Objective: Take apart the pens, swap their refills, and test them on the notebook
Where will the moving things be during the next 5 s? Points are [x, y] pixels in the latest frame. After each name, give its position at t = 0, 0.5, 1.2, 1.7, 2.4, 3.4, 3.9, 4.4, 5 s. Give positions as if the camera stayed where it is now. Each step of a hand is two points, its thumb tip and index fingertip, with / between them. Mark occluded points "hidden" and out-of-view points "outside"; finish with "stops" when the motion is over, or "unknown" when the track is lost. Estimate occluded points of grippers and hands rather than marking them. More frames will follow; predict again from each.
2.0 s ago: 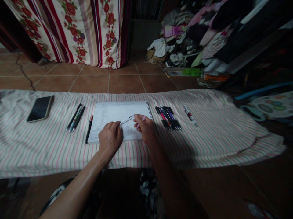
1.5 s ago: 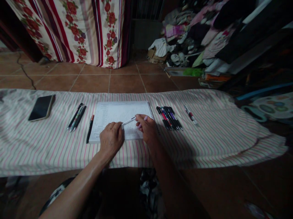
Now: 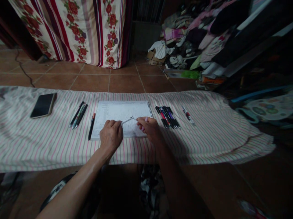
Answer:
white pen refill with dark end: [127, 120] [129, 120] [134, 119] [133, 119] [134, 120] [127, 124] stops
pink translucent pen barrel: hidden [124, 124] [115, 125] [110, 127] [101, 129] stops
short pink pen top piece: [146, 120] [138, 120] [147, 118] [146, 118] [147, 119] [147, 119] [147, 115] [141, 116] [138, 116]
left hand: [120, 126]/[122, 123] [123, 127]/[125, 123] [116, 126]/[118, 123] [116, 125]/[118, 118] [118, 129]/[124, 122] [118, 127]/[118, 128] [118, 129]/[119, 128] [119, 130]/[120, 129] [117, 132]/[119, 131]
right hand: [138, 119]/[138, 123] [129, 119]/[130, 124] [138, 115]/[140, 119] [136, 116]/[137, 120] [137, 118]/[138, 122] [140, 121]/[140, 117] [144, 119]/[147, 110] [142, 120]/[141, 118] [137, 120]/[136, 120]

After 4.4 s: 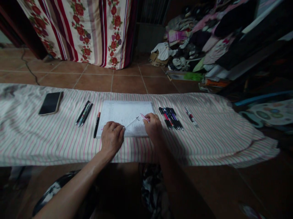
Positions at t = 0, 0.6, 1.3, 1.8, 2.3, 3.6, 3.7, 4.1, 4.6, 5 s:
white pen refill with dark end: [131, 123] [131, 123] [131, 123] [134, 124] [136, 123] [136, 116] stops
left hand: [124, 129]/[124, 128] [122, 131]/[123, 130] [119, 137]/[121, 137] [115, 134]/[116, 133] [121, 132]/[124, 129] [126, 127]/[128, 126] stops
right hand: [146, 120]/[145, 118] [141, 120]/[140, 120] [132, 121]/[135, 124] [135, 121]/[136, 124] [137, 122]/[136, 127] [135, 115]/[134, 119] stops

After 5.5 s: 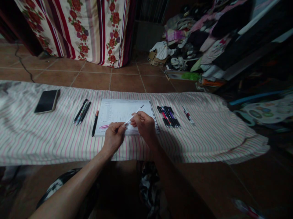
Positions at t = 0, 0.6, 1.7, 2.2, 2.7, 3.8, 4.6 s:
right hand: [134, 114]/[132, 117] [134, 115]/[132, 117] [128, 118]/[130, 117] stops

